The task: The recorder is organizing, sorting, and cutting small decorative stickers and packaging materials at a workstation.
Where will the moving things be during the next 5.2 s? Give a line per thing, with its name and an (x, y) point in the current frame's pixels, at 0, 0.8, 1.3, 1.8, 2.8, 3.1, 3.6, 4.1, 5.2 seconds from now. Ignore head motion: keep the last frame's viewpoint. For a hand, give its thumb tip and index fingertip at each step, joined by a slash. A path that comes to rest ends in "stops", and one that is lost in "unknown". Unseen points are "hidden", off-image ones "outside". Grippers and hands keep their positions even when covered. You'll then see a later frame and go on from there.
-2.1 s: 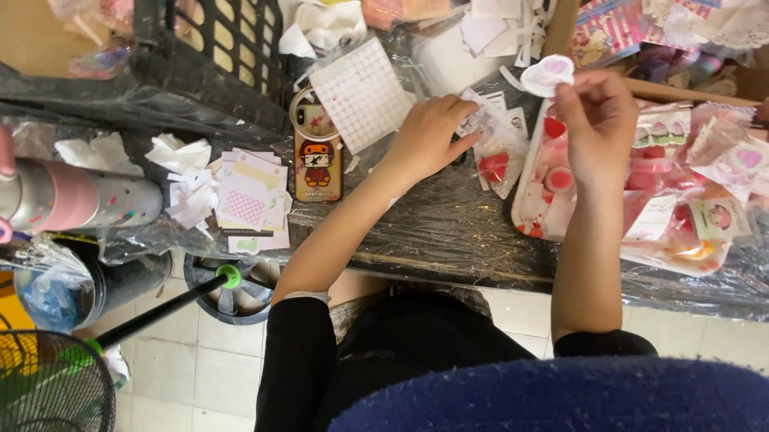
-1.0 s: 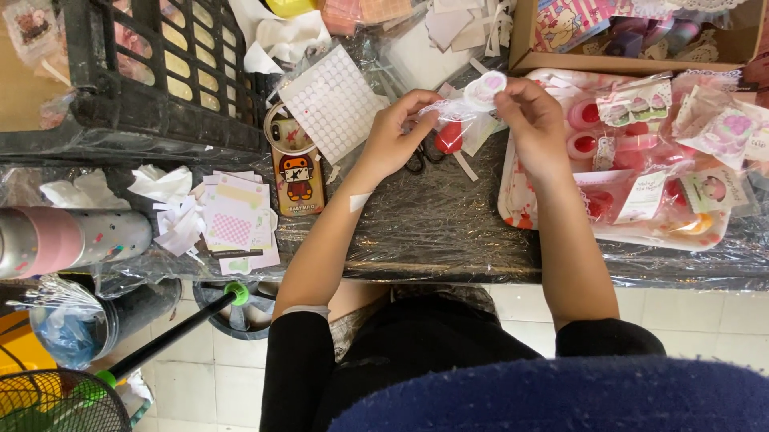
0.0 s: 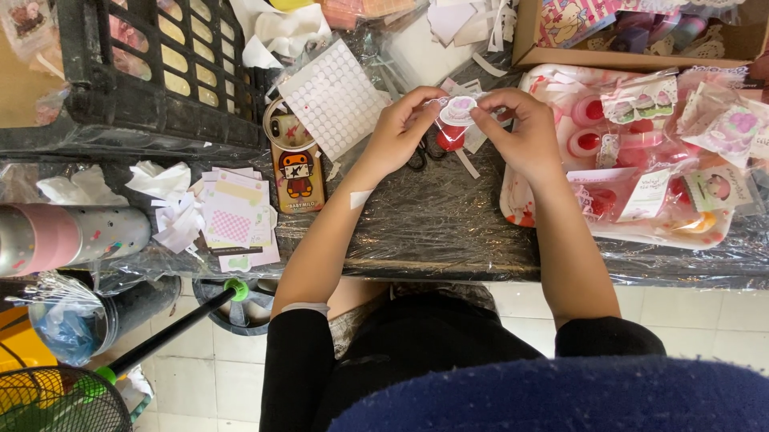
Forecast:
white and purple teacup sticker: (458, 110) (459, 109) (461, 109) (460, 108) (460, 107) (459, 107) (451, 115) (451, 119) (554, 119)
clear bag with red item: (452, 128) (453, 128) (452, 129) (454, 128) (453, 129) (451, 128) (441, 140) (444, 142) (536, 132)
left hand: (437, 106)/(448, 98) (441, 110)/(449, 99) (439, 110)/(448, 96) (440, 112)/(450, 100) (445, 118)/(448, 101) (443, 117)/(445, 100) (443, 125)/(444, 114) (452, 128)/(451, 117) (412, 87)/(412, 67)
right hand: (476, 113)/(480, 109) (477, 111)/(480, 107) (477, 112)/(480, 106) (476, 111)/(481, 107) (474, 111)/(486, 115) (470, 111)/(498, 99) (457, 128)/(465, 119) (460, 126)/(466, 113) (553, 118)/(556, 104)

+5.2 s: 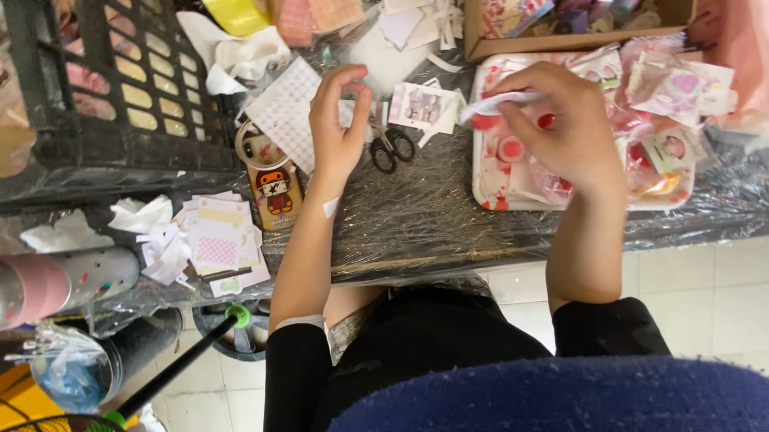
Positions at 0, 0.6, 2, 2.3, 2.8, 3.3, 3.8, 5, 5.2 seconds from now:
white and purple teacup sticker: (505, 101) outside (703, 89) stops
clear bag with red item: (485, 116) outside (686, 116) stops
pink illustrated card: (417, 106) (417, 106) (411, 91) (413, 98) (413, 85) (364, 84) (441, 138) (439, 153) (439, 153)
left hand: (367, 90)/(363, 71) (400, 100)/(398, 86) (384, 113)/(384, 96) (372, 110)/(350, 77) (367, 97)/(352, 67) (360, 79)/(341, 52) (429, 141)/(437, 138) (412, 124)/(416, 118) (410, 123)/(415, 117)
right hand: (504, 100)/(504, 86) outside (403, 133)/(400, 111) (408, 138)/(405, 117) (427, 107)/(426, 89) (449, 63)/(432, 65) (538, 24)/(511, 46) (453, 59)/(445, 47) (452, 47)/(436, 49)

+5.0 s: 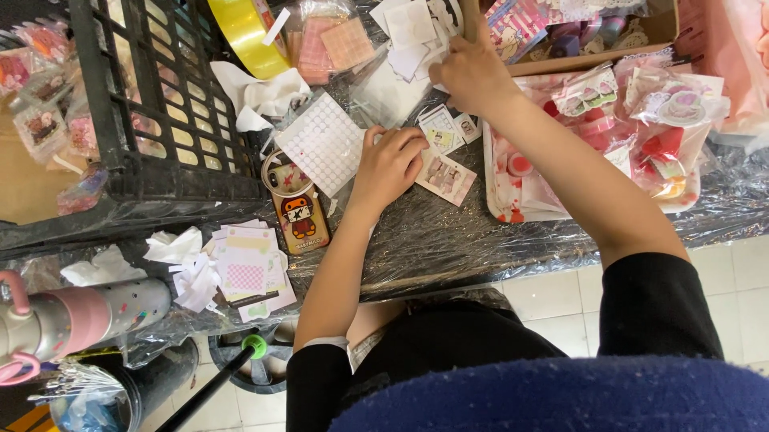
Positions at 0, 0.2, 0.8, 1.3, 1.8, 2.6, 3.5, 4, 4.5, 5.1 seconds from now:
pink illustrated card: (446, 176) (446, 176) (446, 176) (446, 176) (446, 176) (421, 201) stops
small white portrait sticker: (467, 127) (467, 127) (467, 127) (467, 127) (467, 127) (467, 127) (425, 127) (415, 124) (414, 128) hidden
small yellow sticker: (440, 139) (440, 139) (440, 139) (440, 139) (440, 139) (440, 139) (440, 139) (440, 139) (457, 130) (447, 111)
white backing paper pieces: (408, 34) (408, 34) (394, 24) (406, 29) (430, 35) stops
left hand: (420, 152)/(423, 146) (418, 151)/(423, 146) (418, 155)/(422, 150) (419, 157)/(423, 149) (423, 162)/(409, 138) (420, 170)/(420, 165) (428, 138)/(423, 132) (418, 135)/(411, 131) (416, 142)/(411, 130) (418, 135)/(420, 123)
right hand: (455, 92)/(447, 82) (453, 82)/(439, 84) (401, 85)/(389, 42) (431, 66)/(414, 37) (458, 143)/(454, 120) (483, 131)/(464, 99) (449, 146)/(447, 123) (460, 135)/(451, 118) (464, 138)/(461, 118) (441, 128)/(449, 129)

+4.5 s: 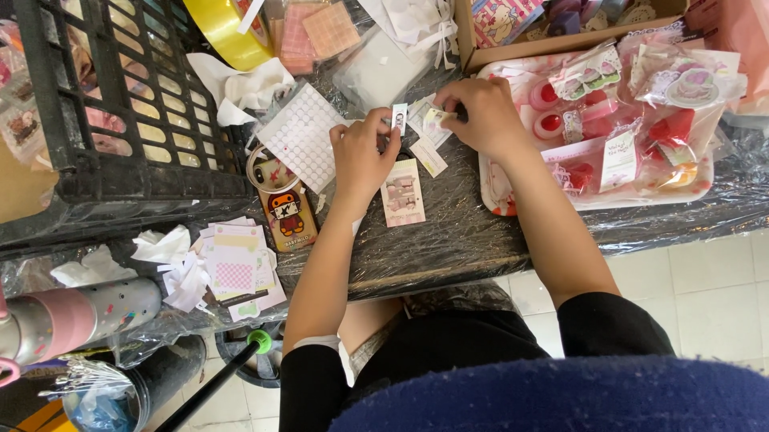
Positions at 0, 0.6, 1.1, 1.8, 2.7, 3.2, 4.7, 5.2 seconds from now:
pale green sticker with pink motif: hidden (410, 115) (398, 108) (391, 106) (387, 108) (401, 123) (388, 113) (391, 115)
small yellow sticker: (441, 118) (429, 98) (441, 87) hidden (446, 87) (419, 123) (406, 116) (412, 120)
left hand: (397, 131)/(392, 119) (397, 124)/(399, 112) (396, 120)/(396, 112) (391, 118)/(389, 109) (394, 118)/(389, 118) (412, 137)/(407, 122) (402, 127)/(389, 116) (404, 130)/(398, 115)
right hand: (447, 125)/(442, 105) (422, 116)/(430, 117) (432, 104)/(423, 101) (470, 66)/(463, 60) (446, 89)/(450, 75) (418, 130)/(432, 114) (421, 117)/(413, 106) (425, 114)/(422, 98)

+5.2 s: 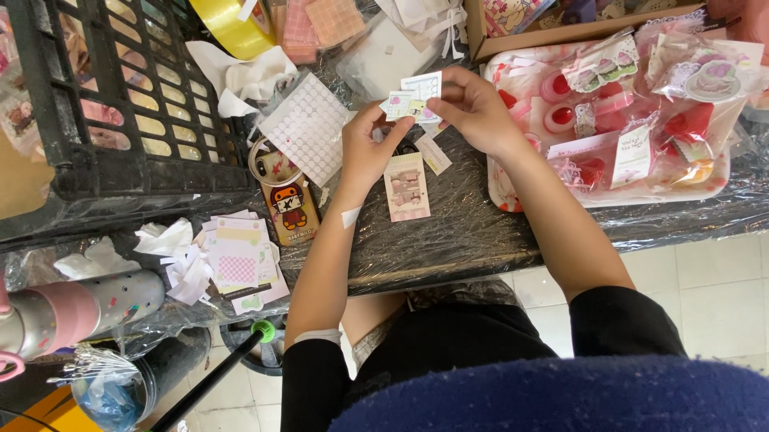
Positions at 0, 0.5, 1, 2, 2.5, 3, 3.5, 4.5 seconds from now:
pale green sticker with pink motif: (396, 104) (374, 93) (376, 93) (362, 89) (353, 87) (352, 83) (380, 90) (341, 80)
small yellow sticker: (418, 109) (389, 93) (391, 93) hidden hidden hidden hidden hidden
blue grid calendar sticker: (423, 91) (398, 76) (398, 76) (383, 67) (373, 60) (371, 57) (401, 68) (358, 53)
pink sticker with brown stripe: hidden (439, 114) (446, 80) (401, 94) (392, 88) (385, 86) hidden hidden
lilac and yellow portrait sticker: hidden hidden (433, 112) (433, 112) (433, 106) (429, 86) (418, 100) (381, 82)
left hand: (410, 120)/(404, 104) (391, 106)/(387, 91) (393, 109)/(391, 94) (383, 106)/(382, 93) (377, 99)/(375, 86) (373, 98)/(371, 91) (396, 111)/(397, 100) (363, 93)/(362, 84)
right hand: (432, 103)/(429, 86) (447, 121)/(438, 81) (456, 77)/(457, 67) (440, 88)/(447, 80) (441, 110)/(440, 85) (444, 84)/(443, 76) (434, 97)/(445, 84) (434, 149)/(422, 126)

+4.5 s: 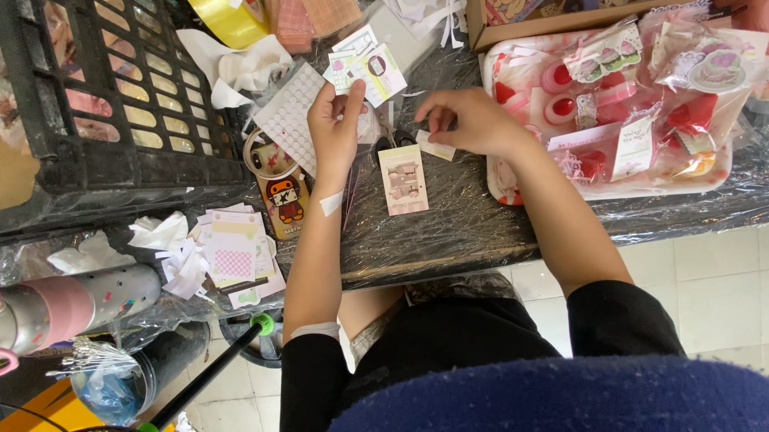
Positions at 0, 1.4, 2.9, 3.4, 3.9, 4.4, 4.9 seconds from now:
pink illustrated card: (404, 180) (404, 181) (395, 82) (406, 78) (414, 70) (403, 68) (369, 56)
black-handled scissors: (392, 134) (392, 134) (392, 134) (392, 134) (392, 134) (392, 134) (375, 150)
lilac and yellow portrait sticker: (380, 74) (394, 86) hidden hidden hidden hidden hidden
narrow pastel label sticker: (436, 145) (376, 79) hidden hidden hidden hidden hidden
left hand: (362, 85)/(361, 76) (373, 90)/(371, 76) (386, 104)/(391, 93) (380, 101)/(387, 88) (396, 108)/(397, 93) (386, 104)/(384, 89) (364, 94)/(354, 79)
right hand: (434, 143)/(422, 120) (411, 162)/(415, 127) (436, 91)/(436, 90) (425, 121)/(428, 114) (430, 110)/(433, 102) (426, 111)/(433, 103) (407, 161)/(406, 143)

